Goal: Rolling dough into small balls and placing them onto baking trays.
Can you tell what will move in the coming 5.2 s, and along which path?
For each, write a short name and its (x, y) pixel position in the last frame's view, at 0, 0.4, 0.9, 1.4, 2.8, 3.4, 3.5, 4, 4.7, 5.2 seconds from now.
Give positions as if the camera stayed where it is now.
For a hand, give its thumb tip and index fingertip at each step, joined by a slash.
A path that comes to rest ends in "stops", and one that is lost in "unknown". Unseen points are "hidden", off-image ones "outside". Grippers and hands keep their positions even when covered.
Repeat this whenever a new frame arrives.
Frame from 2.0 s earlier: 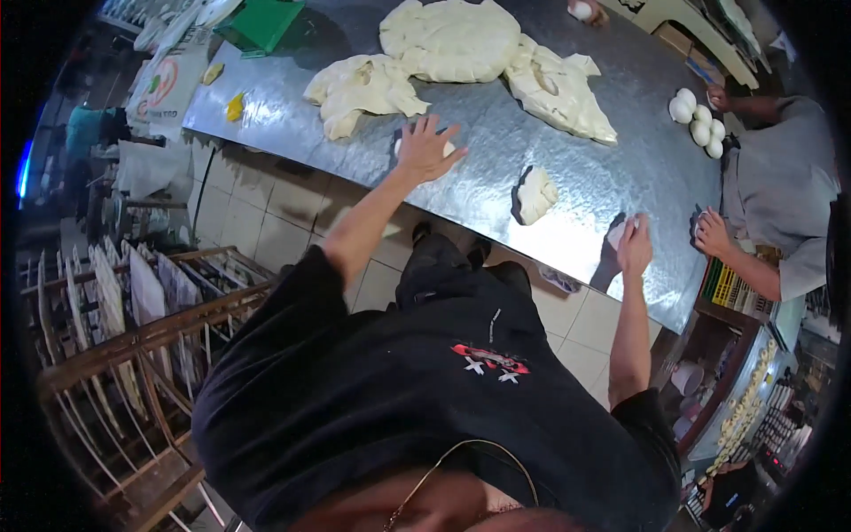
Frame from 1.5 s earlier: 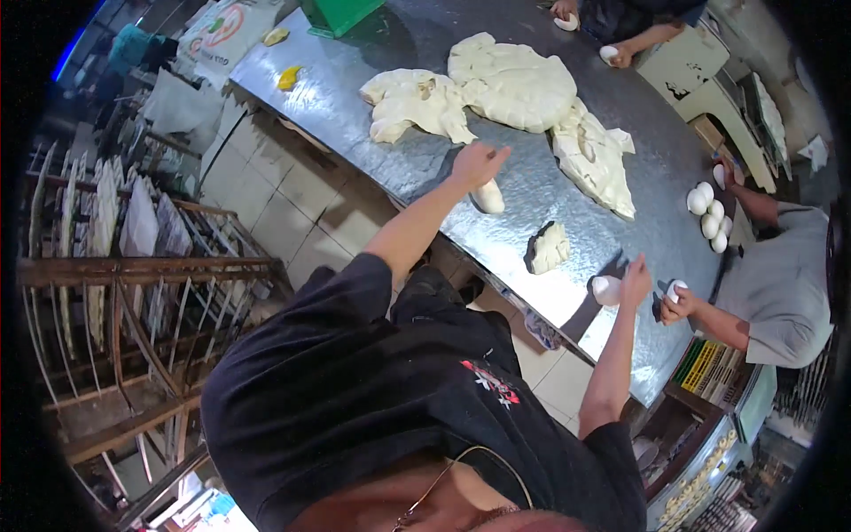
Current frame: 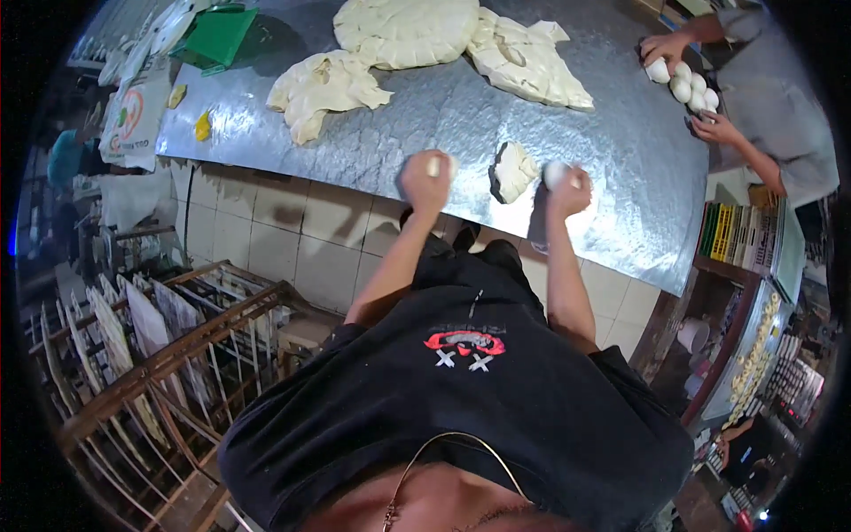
white dough ball: (436, 166) (408, 166) (400, 182) (386, 142) (503, 113) stops
white dough ball: (558, 176) (584, 199) (570, 211) (613, 183) (528, 112) (534, 123) stops
white dough piece: (513, 172) (513, 172) (513, 172) (513, 172) (513, 172) (513, 172) (513, 172) (513, 172) (510, 172) (582, 198)
white dough ball: hidden hidden hidden hidden hidden hidden hidden (314, 143) (411, 160) (425, 134)
left hand: (443, 157)/(439, 157) (427, 158)/(415, 151) (424, 166)/(416, 165) (401, 135)/(385, 121) (525, 127)/(502, 97) (307, 136)/(284, 132) (309, 122)/(293, 125) (307, 136)/(310, 139) (408, 159)/(395, 134) (445, 135)/(434, 124)
right hand: (573, 161)/(570, 167) (590, 171)/(591, 184) (580, 170)/(583, 176) (606, 168)/(626, 173) (528, 111)/(543, 102) (328, 142)/(347, 115) (324, 133)/(348, 107) (338, 121)/(349, 103) (517, 194)/(527, 173) (577, 191)/(588, 195)

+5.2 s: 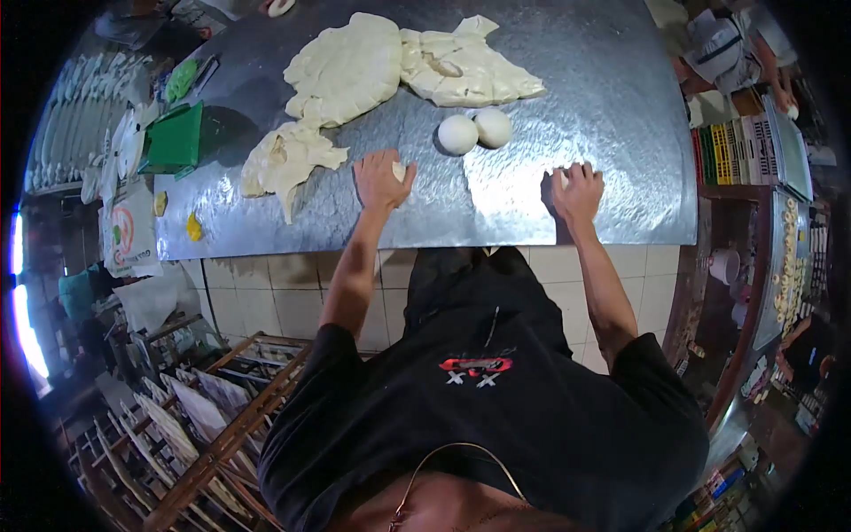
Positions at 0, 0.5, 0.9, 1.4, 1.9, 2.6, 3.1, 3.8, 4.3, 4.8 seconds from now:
white dough piece: (565, 180) (539, 198) (577, 198) (522, 175) (500, 191) (530, 195) (521, 188) (548, 184) (539, 182) (537, 136)
white dough ball: (392, 172) (409, 207) (354, 227) (375, 207) (433, 214) (385, 230) (394, 207) (415, 209) (407, 215) (422, 174)
left hand: (412, 165)/(397, 158) (415, 182)/(408, 191) (376, 213)/(359, 207) (418, 178)/(402, 180) (444, 199)/(432, 198) (413, 212)/(397, 200) (391, 197)/(387, 195) (448, 199)/(432, 186) (423, 192)/(412, 178) (438, 167)/(419, 155)
right hand: (558, 174)/(570, 174) (534, 178)/(542, 194) (560, 187)/(571, 187) (507, 163)/(518, 163) (493, 178)/(502, 180) (517, 177)/(526, 177) (530, 169)/(531, 171) (540, 150)/(541, 155) (538, 134)/(547, 131) (520, 138)/(539, 128)

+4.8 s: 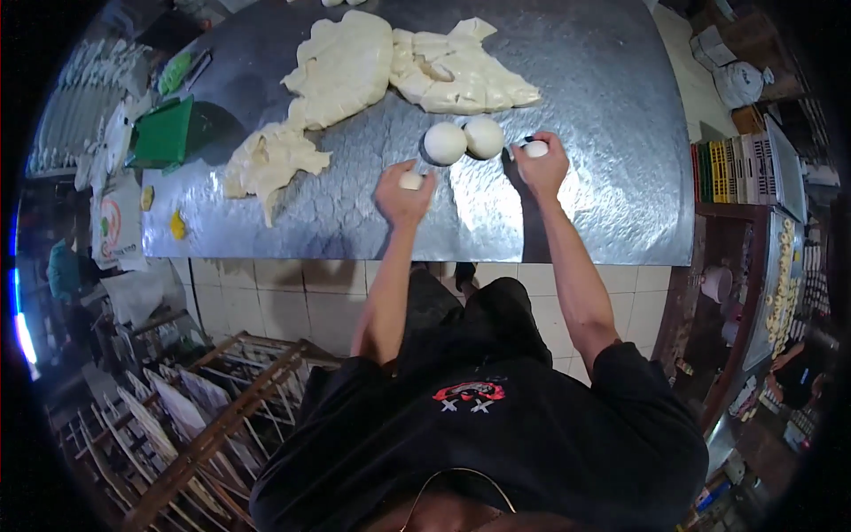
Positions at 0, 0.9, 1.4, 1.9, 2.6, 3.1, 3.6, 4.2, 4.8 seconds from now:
white dough piece: (535, 150) (528, 215) (506, 203) (484, 170) (491, 174) stops
white dough ball: (411, 182) (421, 251) (455, 224) (461, 175) (452, 181) stops
white dough piece: hidden hidden hidden hidden (282, 186) (348, 202) (481, 339) (550, 226) (566, 183)
white dough piece: hidden hidden hidden hidden hidden hidden (349, 159) (361, 194) (387, 152)
left hand: (428, 176)/(410, 162) (433, 247)/(409, 234) (467, 229)/(453, 209) (478, 186)/(443, 155) (264, 190)/(254, 175) (266, 182)/(257, 170) (333, 136)/(300, 148) (355, 190)/(345, 183) (385, 130)/(381, 141)
right hand: (516, 151)/(538, 142) (513, 214)/(540, 195) (498, 212)/(511, 186) (479, 188)/(489, 149) (280, 193)/(284, 168) (365, 225)/(369, 213) (483, 364)/(506, 366) (539, 252)/(573, 223) (576, 149)/(578, 160)

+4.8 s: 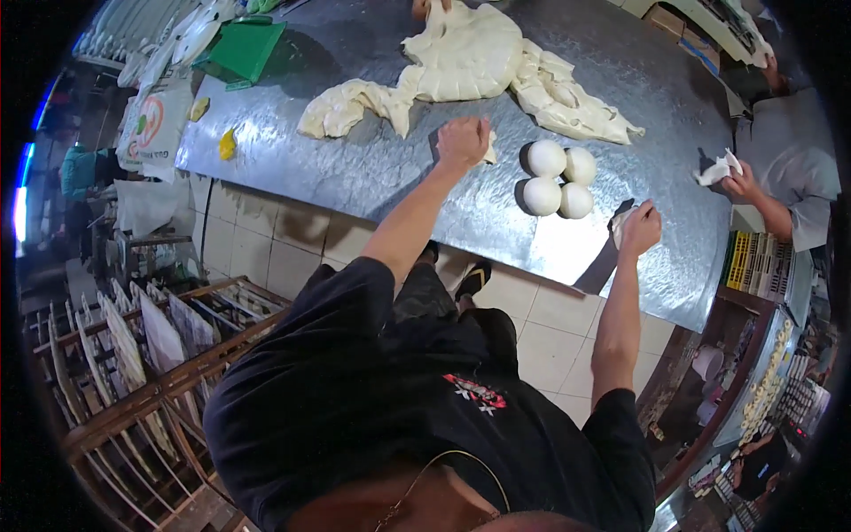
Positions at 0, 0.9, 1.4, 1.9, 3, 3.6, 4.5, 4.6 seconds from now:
white dough piece: (625, 227) (636, 250) (635, 241) (621, 244) (578, 231) (634, 257) (655, 235) (647, 221)
white dough piece: (481, 145) (428, 158) (457, 156) (458, 187) (445, 177) (406, 160) (416, 150) (435, 147)
left hand: (488, 124)/(478, 133) (461, 167)/(446, 148) (455, 122)/(445, 138) (472, 187)/(460, 185) (466, 174)/(458, 170) (453, 158)/(437, 144) (439, 131)/(428, 120) (462, 145)/(450, 132)
right hand: (644, 201)/(640, 212) (635, 232)/(637, 235) (668, 231)/(652, 236) (642, 219)/(623, 226) (579, 216)/(582, 223) (658, 235)/(654, 237) (661, 211)/(671, 225) (640, 199)/(655, 208)

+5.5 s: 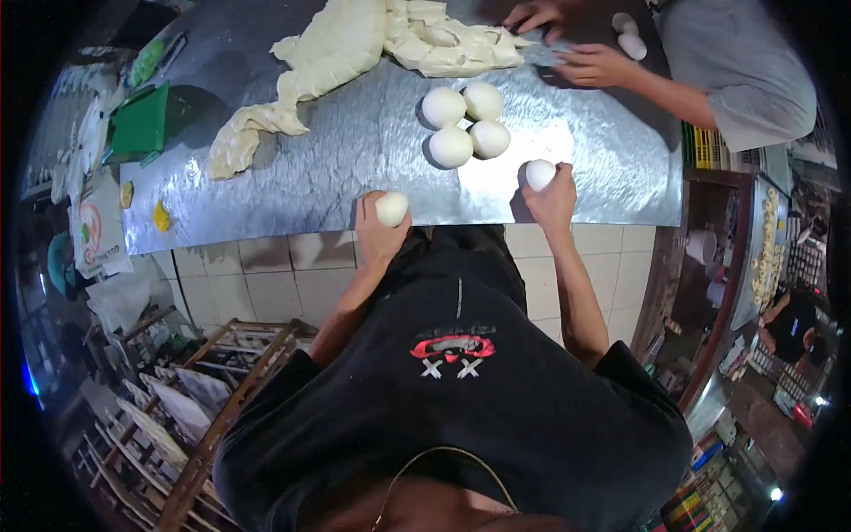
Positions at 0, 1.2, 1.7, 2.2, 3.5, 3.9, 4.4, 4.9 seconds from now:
white dough piece: (540, 176) (529, 142) stops
white dough piece: (391, 209) (523, 110) stops
white dough piece: hidden (286, 115) (334, 107) (732, 244) (604, 175) (592, 170) (635, 185) (602, 193)
white dough piece: hidden hidden (259, 148) (276, 154) (315, 167) (315, 137) (269, 185) (339, 172)
ragged dough slab: (245, 136) (245, 136) (245, 136) (242, 146) (219, 150) stops
left hand: (406, 208)/(389, 192) (260, 179)/(255, 170) (280, 147)/(262, 165) (283, 156)/(286, 154) (329, 160)/(297, 166) (311, 112)/(305, 125) (301, 188)/(293, 184) (354, 156)/(337, 151)
right hand: (532, 182)/(554, 166) (294, 131)/(274, 111) (358, 113)/(360, 94) (739, 259)/(748, 246) (593, 177)/(610, 167) (610, 145)/(613, 151) (625, 185)/(621, 189) (597, 172)/(603, 175)

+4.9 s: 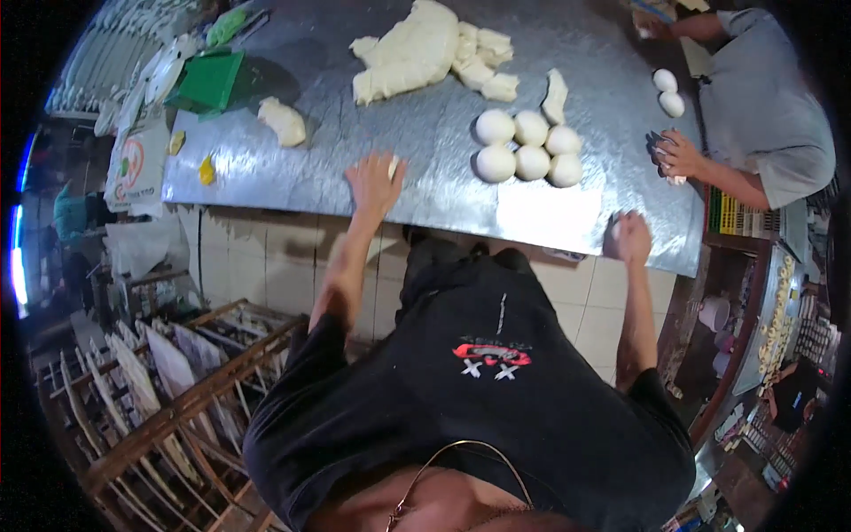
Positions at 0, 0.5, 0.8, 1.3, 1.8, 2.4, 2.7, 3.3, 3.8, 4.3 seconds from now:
white dough piece: (622, 233) (621, 216) (577, 224) (627, 212) (611, 216) (608, 210) (608, 219) (597, 219) (607, 174) (600, 170)
white dough piece: (386, 170) (394, 152) (430, 192) (382, 166) (391, 174) (382, 161) (380, 167) (371, 185) (424, 145) (425, 164)
left hand: (402, 158)/(387, 151) (390, 131)/(386, 130) (442, 179)/(429, 177) (411, 166)/(398, 155) (401, 156)/(392, 147) (411, 175)/(402, 171) (419, 170)/(408, 163) (383, 178)/(374, 163) (443, 147)/(427, 132) (447, 163)/(433, 147)
right hand: (619, 211)/(625, 216) (645, 198)/(640, 203) (582, 204)/(588, 210) (628, 189)/(630, 197) (626, 184)/(625, 196) (601, 191)/(603, 200) (618, 192)/(614, 196) (599, 211)/(617, 205) (592, 171)/(613, 168) (586, 167)/(606, 161)

